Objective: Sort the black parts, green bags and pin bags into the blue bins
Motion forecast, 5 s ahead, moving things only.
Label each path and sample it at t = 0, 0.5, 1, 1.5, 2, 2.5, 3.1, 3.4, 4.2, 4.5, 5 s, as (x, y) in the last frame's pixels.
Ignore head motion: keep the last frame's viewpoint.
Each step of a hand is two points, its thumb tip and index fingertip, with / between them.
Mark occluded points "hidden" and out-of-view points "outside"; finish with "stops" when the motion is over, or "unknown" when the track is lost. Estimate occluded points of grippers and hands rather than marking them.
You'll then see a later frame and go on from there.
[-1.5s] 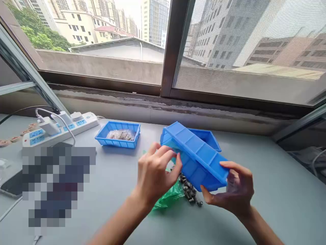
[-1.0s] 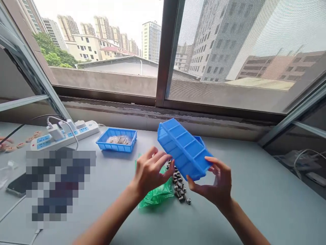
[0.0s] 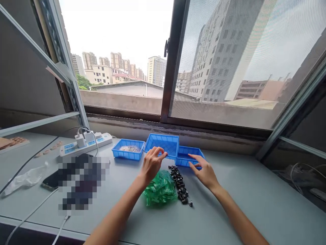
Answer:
blue plastic bin: (162, 146) (158, 152) stops
blue plastic bin: (128, 150) (128, 150) (128, 150) (128, 150) (128, 150) (128, 150) (128, 150) (128, 150) (137, 166) (137, 170) (133, 174)
bunch of clear pin bags: (129, 149) (129, 149) (129, 149) (129, 149) (129, 149) (129, 149) (129, 149) (125, 149) (135, 169) (133, 171) (128, 178)
left hand: (162, 155)/(167, 156) (159, 157)/(164, 158) (164, 162)/(170, 156) (172, 163)/(171, 163) (167, 161)/(167, 161) (166, 158)/(165, 162) (145, 152)/(143, 147) (143, 153)/(139, 149) (149, 189)/(151, 182) (146, 200)/(147, 186) (126, 191)/(133, 182)
right hand: (189, 162)/(186, 156) (188, 166)/(185, 159) (187, 165)/(183, 156) (182, 166)/(177, 161) (184, 165)/(181, 158) (182, 168)/(179, 160) (174, 179)/(169, 174) (174, 179)/(169, 175) (159, 179)/(159, 156) (140, 192)/(145, 163) (127, 194)/(129, 168)

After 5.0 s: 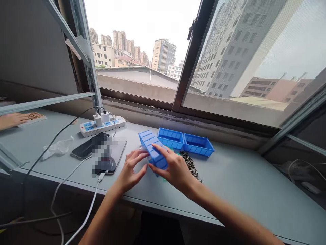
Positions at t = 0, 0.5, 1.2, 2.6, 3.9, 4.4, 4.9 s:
blue plastic bin: (154, 150) (154, 136) (144, 129) stops
bunch of clear pin bags: (149, 152) (143, 159) stops
left hand: (147, 163)/(152, 157) (141, 162)/(143, 153) (140, 167)/(142, 153) (168, 141)/(166, 132) (175, 139)/(172, 134) (190, 161)/(187, 157) (189, 155)/(185, 156)
right hand: (150, 165)/(150, 145) (158, 151)/(156, 136) (154, 122)/(153, 125) (188, 139)/(185, 135) (196, 152)/(192, 152) (190, 157)/(189, 158) (190, 156)/(190, 159)

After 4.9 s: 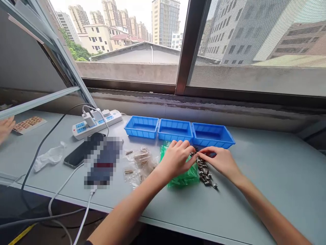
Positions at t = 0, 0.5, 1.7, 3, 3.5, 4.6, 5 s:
small black part: hidden hidden (197, 148) (199, 133) stops
small black part: hidden hidden hidden hidden (205, 152) (210, 143) (217, 141)
left hand: (197, 156)/(192, 155) (193, 152)/(193, 152) (202, 153)/(201, 152) (196, 152)/(198, 150) (202, 160)/(194, 157) (194, 151)/(192, 156) (199, 168)/(189, 165)
right hand: (199, 153)/(198, 156) (209, 151)/(205, 152) (203, 151)/(195, 148) (204, 157)/(201, 158) (204, 154)/(202, 148) (211, 142)/(204, 145) (215, 139)/(214, 141)

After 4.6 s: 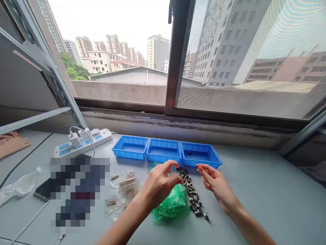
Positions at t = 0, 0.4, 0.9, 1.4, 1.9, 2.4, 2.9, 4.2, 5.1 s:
small black part: (198, 167) (205, 164) (203, 161) hidden hidden hidden hidden hidden hidden
small black part: hidden hidden hidden hidden hidden (185, 173) (196, 166) (187, 175) (188, 176)
left hand: (182, 178)/(180, 182) (189, 196)/(179, 192) (187, 188)/(176, 191) (186, 184)/(181, 182) (192, 195)/(189, 193) (190, 192)/(187, 192) (197, 179)/(190, 174) (188, 181)/(184, 175) (189, 181)/(186, 178)
right hand: (197, 166)/(193, 168) (202, 163)/(203, 164) (201, 163)/(201, 159) (194, 172)/(192, 171) (189, 178)/(185, 180) (189, 177)/(185, 175) (195, 167)/(189, 164) (190, 180)/(189, 168) (189, 180)/(187, 170)

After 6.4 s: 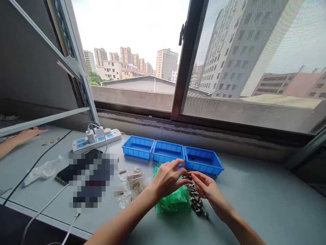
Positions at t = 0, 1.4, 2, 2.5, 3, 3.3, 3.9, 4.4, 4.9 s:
small black part: (188, 174) (205, 164) hidden hidden hidden hidden hidden hidden hidden
small black part: hidden hidden hidden hidden hidden (188, 181) (188, 175) (190, 175) (192, 171)
left hand: (191, 181)/(184, 174) (187, 179)/(185, 181) (186, 178)/(185, 179) (189, 183)/(182, 182) (188, 182)/(189, 181) (182, 176)/(190, 178) (193, 186)/(186, 181) (190, 180)/(186, 174) (192, 174)/(190, 168)
right hand: (192, 174)/(186, 175) (204, 165)/(203, 164) (202, 165)/(200, 159) (191, 183)/(186, 182) (190, 182)/(188, 184) (189, 182)/(189, 185) (188, 177)/(188, 178) (192, 176)/(189, 174) (195, 173)/(192, 164)

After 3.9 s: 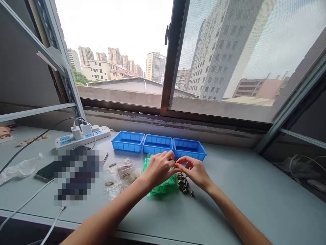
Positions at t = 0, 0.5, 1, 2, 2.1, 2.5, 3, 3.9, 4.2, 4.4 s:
small black part: (175, 162) (176, 161) (178, 157) (194, 151) (193, 152) hidden hidden hidden hidden hidden
left hand: (180, 171)/(174, 168) (177, 166)/(174, 161) (178, 159)/(177, 155) (180, 161)/(174, 160) (178, 160)/(173, 161) (170, 157)/(167, 159) (170, 159)/(167, 159) (178, 166)/(172, 162) (176, 162)/(175, 159) (177, 161)/(177, 159)
right hand: (175, 164)/(175, 166) (177, 160)/(176, 161) (180, 157)/(178, 152) (192, 150)/(192, 150) (191, 151)/(191, 151) (191, 152)/(191, 152) (181, 168)/(177, 168) (180, 159)/(178, 157) (178, 158)/(176, 155) (178, 161)/(176, 157)

